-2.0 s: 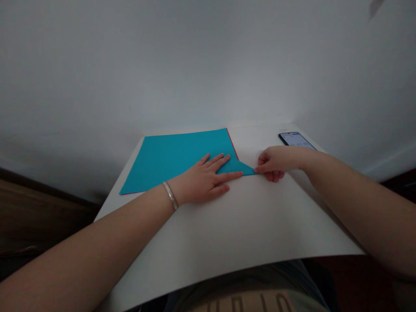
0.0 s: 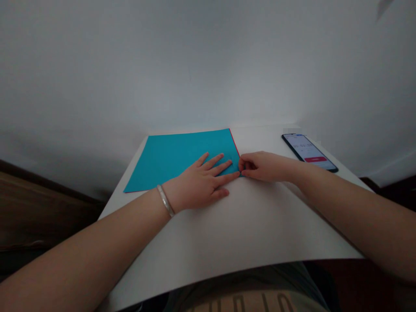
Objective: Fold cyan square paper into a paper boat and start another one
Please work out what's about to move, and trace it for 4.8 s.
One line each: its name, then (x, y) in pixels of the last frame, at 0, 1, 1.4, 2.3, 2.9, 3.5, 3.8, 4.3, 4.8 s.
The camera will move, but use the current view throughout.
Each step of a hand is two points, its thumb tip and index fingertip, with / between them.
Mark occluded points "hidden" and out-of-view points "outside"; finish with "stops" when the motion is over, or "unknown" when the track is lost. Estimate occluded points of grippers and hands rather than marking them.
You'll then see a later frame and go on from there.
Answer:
folded cyan paper boat: (233, 166) (229, 160) (231, 161) (232, 166) (231, 165) (232, 150) (231, 153) (231, 157) (233, 156)
left hand: (229, 193)/(239, 175) (233, 200)/(226, 169) (230, 201)/(222, 170) unknown
right hand: (244, 172)/(242, 173) (230, 168)/(242, 165) (244, 169)/(257, 168) (256, 171)/(259, 170) (243, 163)/(245, 165) (237, 156)/(236, 143) (231, 159)/(227, 138) (231, 158)/(225, 138) (237, 156)/(228, 137)

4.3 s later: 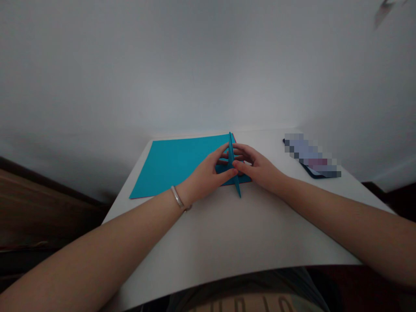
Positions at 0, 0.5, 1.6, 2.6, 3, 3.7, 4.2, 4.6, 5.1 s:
folded cyan paper boat: (233, 162) (235, 162) (235, 172) (234, 176) stops
left hand: (238, 169)/(231, 143) (232, 169)/(232, 142) (220, 173)/(232, 161) (225, 188)/(233, 168) (224, 180)/(230, 169) (220, 180)/(233, 175) (220, 182)/(234, 180) (219, 182)/(232, 181) (224, 188)/(232, 183)
right hand: (233, 164)/(228, 145) (238, 162)/(230, 144) (250, 166)/(238, 162) (244, 174)/(238, 168) (249, 170)/(245, 167) (248, 175)/(239, 176) (248, 177)/(238, 178) (249, 177)/(245, 177) (249, 179)/(243, 179)

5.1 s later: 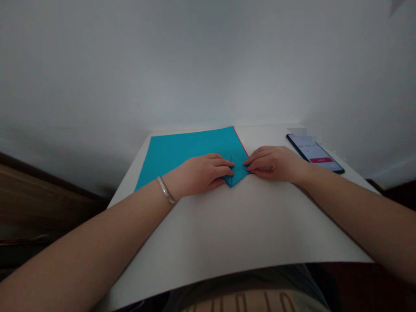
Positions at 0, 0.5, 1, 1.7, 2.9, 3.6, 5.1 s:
left hand: (226, 182)/(234, 176) (230, 177)/(239, 171) (231, 178)/(238, 175) (230, 185)/(242, 179) (230, 194)/(244, 178) (227, 172)/(231, 158) (229, 180)/(232, 159)
right hand: (254, 171)/(247, 173) (250, 161)/(241, 160) (252, 161)/(242, 160) (252, 163)/(243, 161) (252, 168)/(245, 163) (254, 165)/(244, 164) (249, 176)/(233, 173)

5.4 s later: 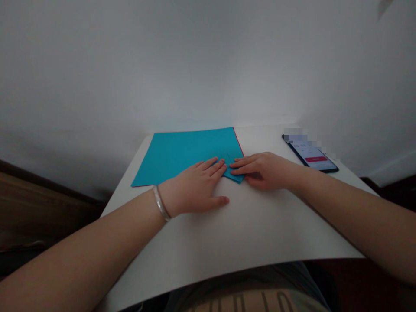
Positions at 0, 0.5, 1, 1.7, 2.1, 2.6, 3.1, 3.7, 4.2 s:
folded cyan paper boat: (230, 170) (228, 169) (229, 167) (231, 165) (235, 160) (233, 155) (233, 157) (232, 153) (234, 145)
left hand: (229, 202)/(226, 168) (228, 210)/(234, 177) (233, 195)/(232, 175) (228, 173)/(221, 158) (230, 159)/(228, 154) (231, 148)/(229, 145) (229, 147)/(228, 145) (206, 136)/(203, 140) (197, 132)/(194, 138)
right hand: (248, 177)/(230, 174) (239, 178)/(230, 172) (239, 176)/(231, 164) (236, 172)/(233, 152) (243, 155)/(240, 151) (238, 153)/(235, 151) (241, 153)/(237, 149) (250, 142)/(248, 144) (258, 136)/(260, 141)

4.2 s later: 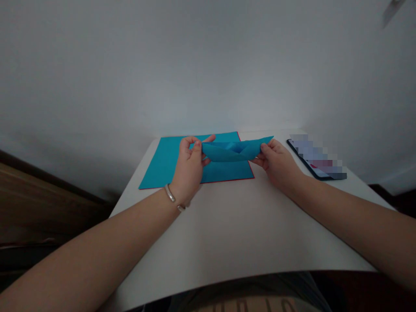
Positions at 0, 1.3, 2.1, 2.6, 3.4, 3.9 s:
folded cyan paper boat: (235, 151) (232, 147) (235, 154) (232, 156) (231, 167) (231, 168)
left hand: (202, 139)/(200, 144) (227, 151)/(226, 146) (226, 153)/(225, 150) (215, 151)/(205, 142) (205, 159)/(209, 160) (204, 162)/(205, 159)
right hand: (257, 142)/(259, 147) (252, 145)/(261, 145) (244, 156)/(241, 147) (250, 154)/(253, 152) (258, 162)/(262, 173) (258, 164)/(264, 169)

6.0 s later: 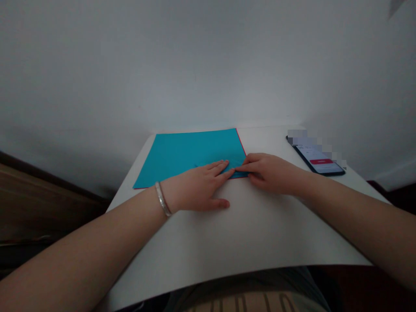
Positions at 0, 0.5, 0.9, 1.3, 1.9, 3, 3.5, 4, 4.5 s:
folded cyan paper boat: (232, 164) (231, 162) (227, 158) (228, 156) (229, 158) (229, 158) (225, 162) stops
left hand: (229, 205)/(235, 171) (231, 206)/(232, 170) (236, 201)/(224, 165) (236, 195)/(229, 162) (233, 195)/(226, 163) (237, 190)/(235, 159) (234, 190)/(236, 166) (235, 190)/(241, 168) (235, 191)/(243, 171)
right hand: (249, 175)/(234, 175) (247, 179)/(236, 173) (242, 175)/(236, 169) (236, 178)/(228, 165) (243, 177)/(239, 171) (244, 176)/(238, 170) (255, 164)/(238, 167) (254, 168)/(243, 173) (257, 166)/(247, 170)

